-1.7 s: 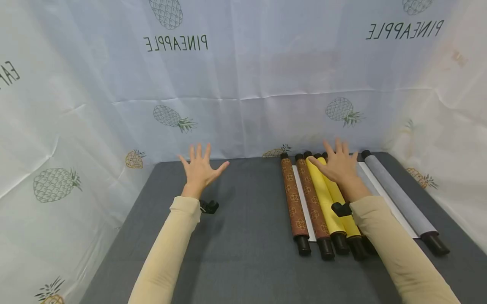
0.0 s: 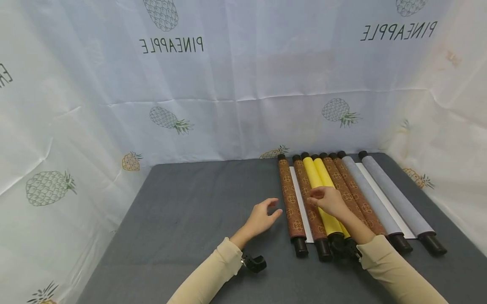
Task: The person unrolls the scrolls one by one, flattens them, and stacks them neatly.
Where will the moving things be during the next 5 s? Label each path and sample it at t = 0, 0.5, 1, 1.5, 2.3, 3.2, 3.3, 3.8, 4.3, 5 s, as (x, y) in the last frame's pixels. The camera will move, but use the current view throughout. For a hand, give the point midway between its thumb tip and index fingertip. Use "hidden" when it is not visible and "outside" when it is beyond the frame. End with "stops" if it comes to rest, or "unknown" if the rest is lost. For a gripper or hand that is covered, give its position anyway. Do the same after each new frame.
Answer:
brown patterned scroll: (299, 203) (300, 203) (301, 202) (302, 202) (300, 203) (287, 204) (286, 204) (277, 204) (267, 205) (267, 206)
left hand: (281, 207) (290, 210) (295, 213) (296, 214) (293, 213) (280, 215) (279, 216) (270, 217) (259, 214) (258, 211)
right hand: (311, 199) (311, 200) (311, 198) (307, 199) (308, 198) (298, 207) (297, 208) (285, 210) (276, 211) (278, 210)

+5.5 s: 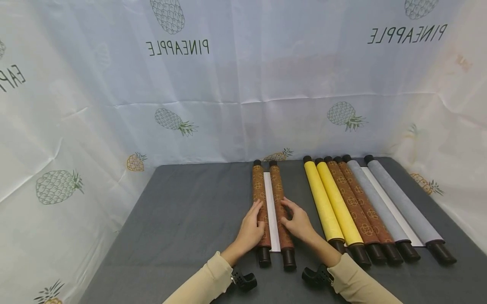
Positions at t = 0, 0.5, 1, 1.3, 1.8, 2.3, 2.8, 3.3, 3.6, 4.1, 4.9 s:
left hand: (262, 214) (260, 213) (258, 217) (256, 218) (251, 218) (248, 217) (248, 215) (245, 213) (244, 214) (241, 215) (237, 213)
right hand: (283, 213) (284, 210) (285, 213) (286, 213) (287, 212) (289, 212) (290, 211) (290, 210) (291, 212) (294, 213) (296, 212)

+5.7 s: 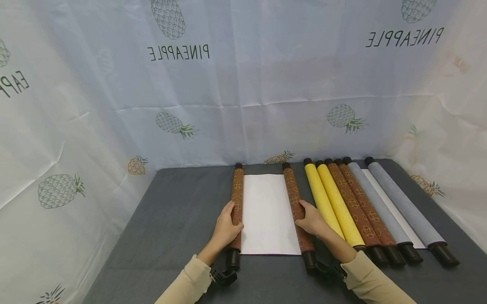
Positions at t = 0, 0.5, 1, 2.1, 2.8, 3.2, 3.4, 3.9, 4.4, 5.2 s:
left hand: (236, 215) (233, 215) (231, 215) (229, 217) (225, 217) (224, 216) (223, 215) (221, 214) (219, 214) (214, 215)
right hand: (300, 213) (301, 213) (303, 213) (304, 214) (308, 215) stops

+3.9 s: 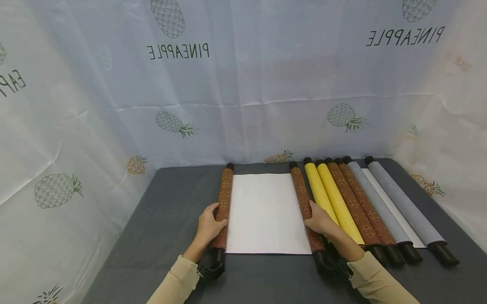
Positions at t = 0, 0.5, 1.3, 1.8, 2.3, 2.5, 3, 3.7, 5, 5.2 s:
brown patterned scroll: (265, 212) (263, 212) (261, 211) (250, 211) (240, 210) stops
left hand: (221, 213) (218, 213) (213, 215) (202, 213) (190, 214) (191, 215) (190, 215) (186, 213) (180, 215) (178, 214)
right hand: (311, 213) (310, 213) (308, 212) (298, 211) (287, 210) (289, 210) (292, 210) (295, 210) (298, 213) (299, 213)

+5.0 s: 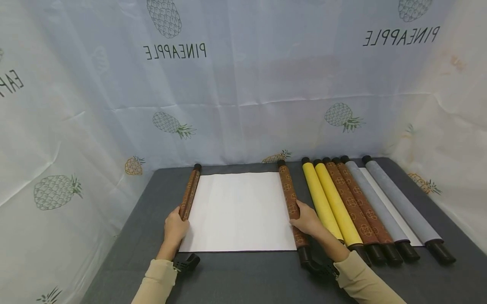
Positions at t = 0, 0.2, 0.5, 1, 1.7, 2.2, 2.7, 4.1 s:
left hand: (178, 215) (176, 215) (175, 215) (171, 214) (170, 213) (169, 216) (167, 215) (155, 215)

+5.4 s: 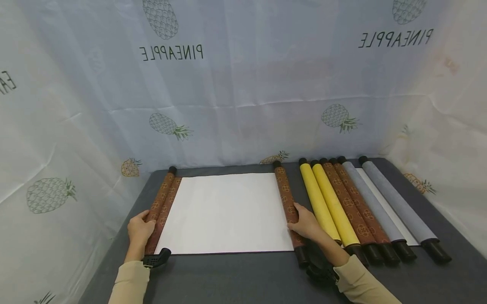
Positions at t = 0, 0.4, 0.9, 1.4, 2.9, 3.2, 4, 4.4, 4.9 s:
right hand: (293, 217) (295, 215) (296, 215) (297, 215) (299, 216) (300, 215) (303, 215) stops

